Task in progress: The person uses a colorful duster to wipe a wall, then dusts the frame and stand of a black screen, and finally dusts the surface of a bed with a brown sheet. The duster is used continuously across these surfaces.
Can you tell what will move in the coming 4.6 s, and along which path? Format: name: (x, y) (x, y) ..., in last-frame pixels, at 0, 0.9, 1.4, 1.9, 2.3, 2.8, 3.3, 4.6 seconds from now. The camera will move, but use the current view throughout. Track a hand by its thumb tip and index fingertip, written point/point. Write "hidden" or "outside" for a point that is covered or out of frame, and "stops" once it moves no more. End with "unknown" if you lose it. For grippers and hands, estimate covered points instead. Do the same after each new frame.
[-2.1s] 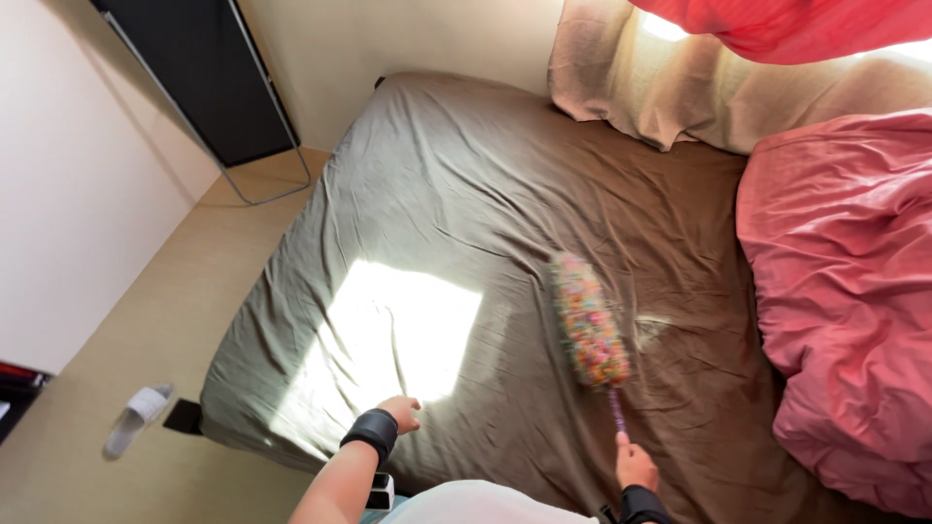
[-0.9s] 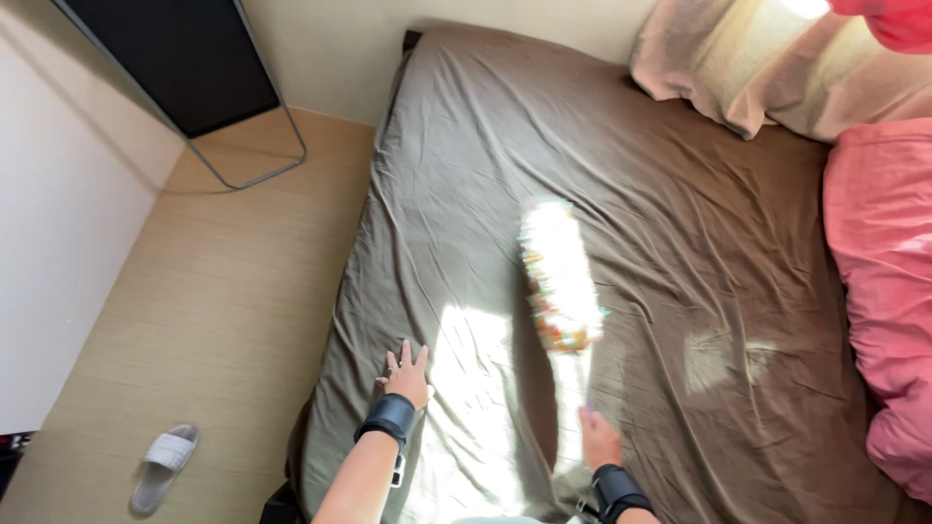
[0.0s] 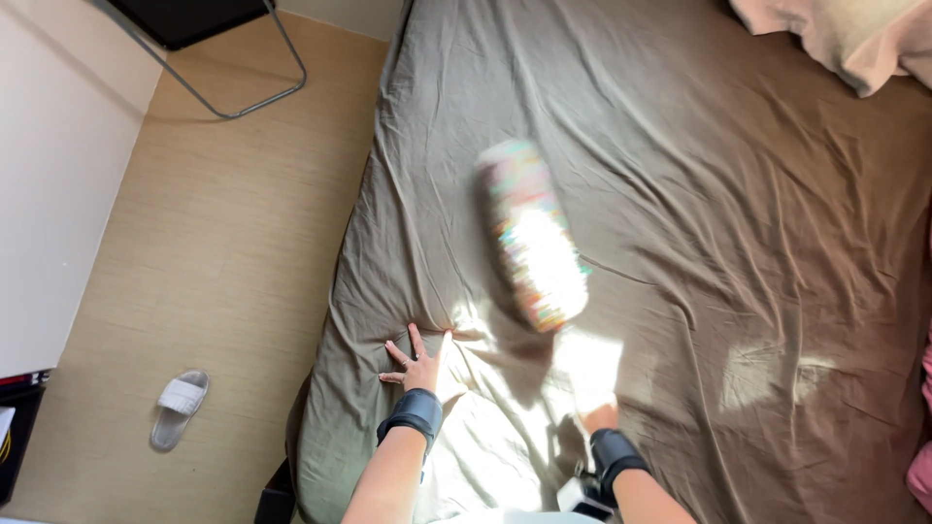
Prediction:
multicolored fluffy duster: (537, 255) (655, 298) (672, 361) (776, 388) (677, 432) outside outside (762, 384)
left hand: (452, 380)/(448, 329) (449, 405)/(442, 358) (410, 458)/(411, 419) (429, 500)/(425, 460) (479, 507)/(469, 489) (500, 520)/(483, 492) (523, 521)/(516, 490) (656, 487)/(628, 439)
right hand: (579, 398)/(579, 388) (661, 441)/(656, 442) (690, 480)/(685, 485) outside/(728, 520) outside outside outside (768, 513)/(770, 509)

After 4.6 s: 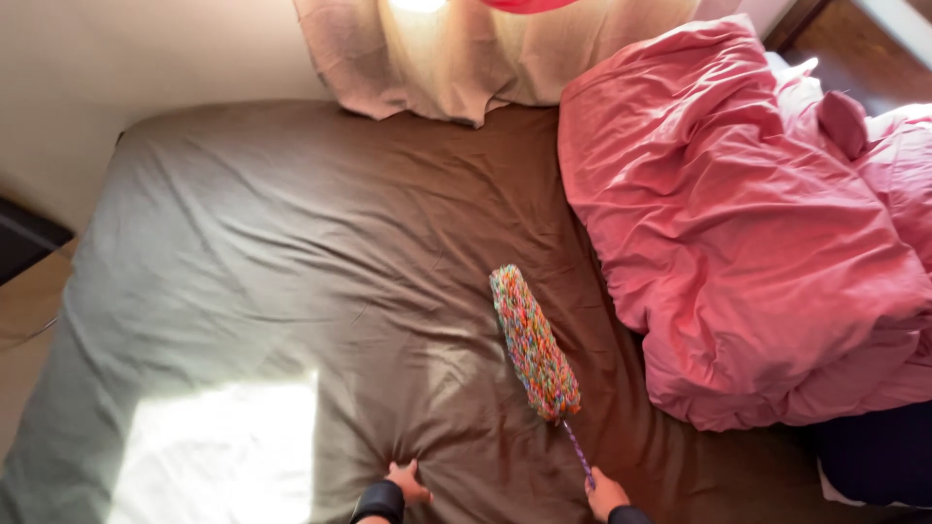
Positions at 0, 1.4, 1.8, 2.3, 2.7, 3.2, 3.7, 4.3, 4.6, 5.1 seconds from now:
multicolored fluffy duster: (539, 355) (570, 125) (534, 137) (469, 197) (476, 278) (498, 367) (595, 318) (595, 311) (525, 391) (577, 322)
left hand: (427, 495)/(407, 456) (520, 260)/(497, 236) (518, 261)/(503, 237) (506, 289)/(492, 259) (502, 356)/(492, 324) (478, 462)/(473, 420) (471, 501)/(470, 479) (470, 517)/(464, 496) outside/(442, 516) (440, 515)/(442, 504)
right hand: (577, 482)/(584, 476) (590, 201)/(593, 187) (585, 219)/(584, 202) (564, 265)/(555, 247) (578, 338)/(567, 321) (608, 434)/(616, 438) (656, 418)/(660, 426) (660, 430)/(665, 440) (628, 477)/(635, 481) (636, 451)/(642, 459)

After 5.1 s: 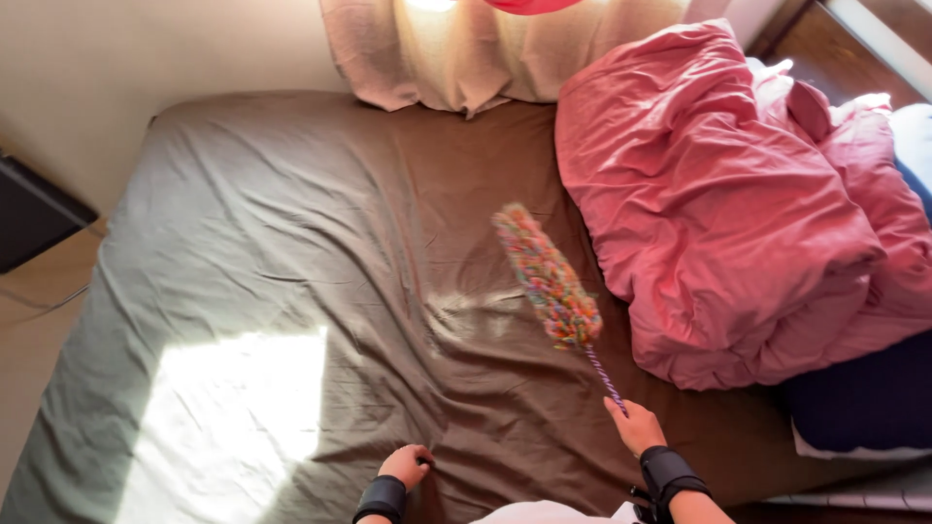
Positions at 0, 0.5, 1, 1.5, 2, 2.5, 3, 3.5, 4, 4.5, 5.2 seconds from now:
multicolored fluffy duster: (553, 288) (505, 388) (537, 325) (540, 283) (479, 424) (509, 338) (520, 285) (553, 335) (290, 473) (381, 409) (367, 308)
left hand: (427, 467)/(430, 458) (421, 460)/(419, 457) (429, 465)/(424, 448) (453, 478)/(439, 454) (480, 473)/(467, 457) (463, 509)/(453, 493) (456, 506)/(446, 487) outside outside outside outside
right hand: (607, 402)/(614, 413) (604, 485)/(619, 496) (595, 418)/(606, 435) (610, 374)/(613, 386) (603, 434)/(618, 439) (595, 410)/(606, 424) (597, 379)/(597, 388) (576, 443)/(582, 463) (431, 520)/(438, 511) (459, 493)/(468, 492) (403, 412)/(416, 416)

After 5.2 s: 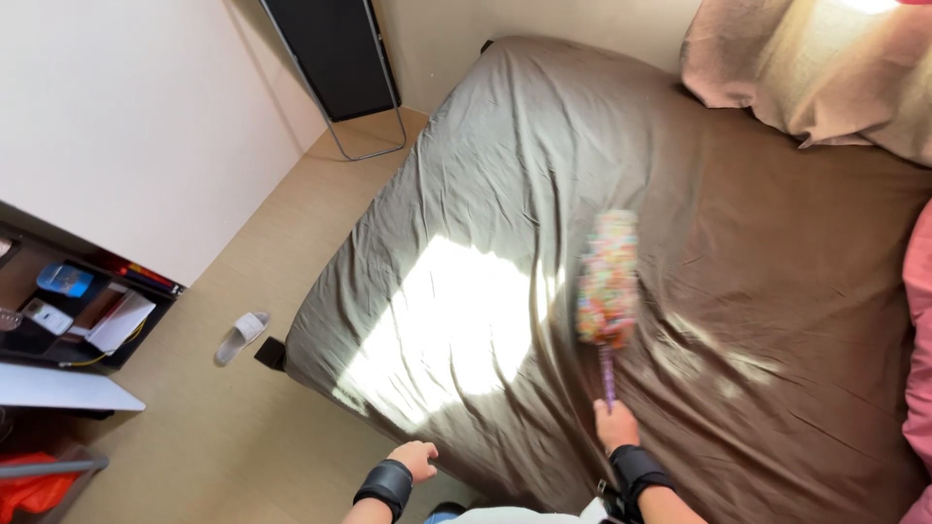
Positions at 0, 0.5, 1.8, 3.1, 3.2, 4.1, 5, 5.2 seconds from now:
multicolored fluffy duster: (607, 291) (548, 269) (529, 317) (578, 259) (600, 290) (532, 288) (433, 259) (387, 247)
left hand: (431, 464)/(433, 450) (400, 386)/(405, 376) unknown
right hand: (594, 399)/(600, 410) (569, 387)/(578, 396) (561, 420)/(568, 429) (558, 367)/(554, 381) (566, 382)/(557, 398) (516, 382)/(510, 393) (465, 355)/(472, 358) (441, 337)/(449, 340)

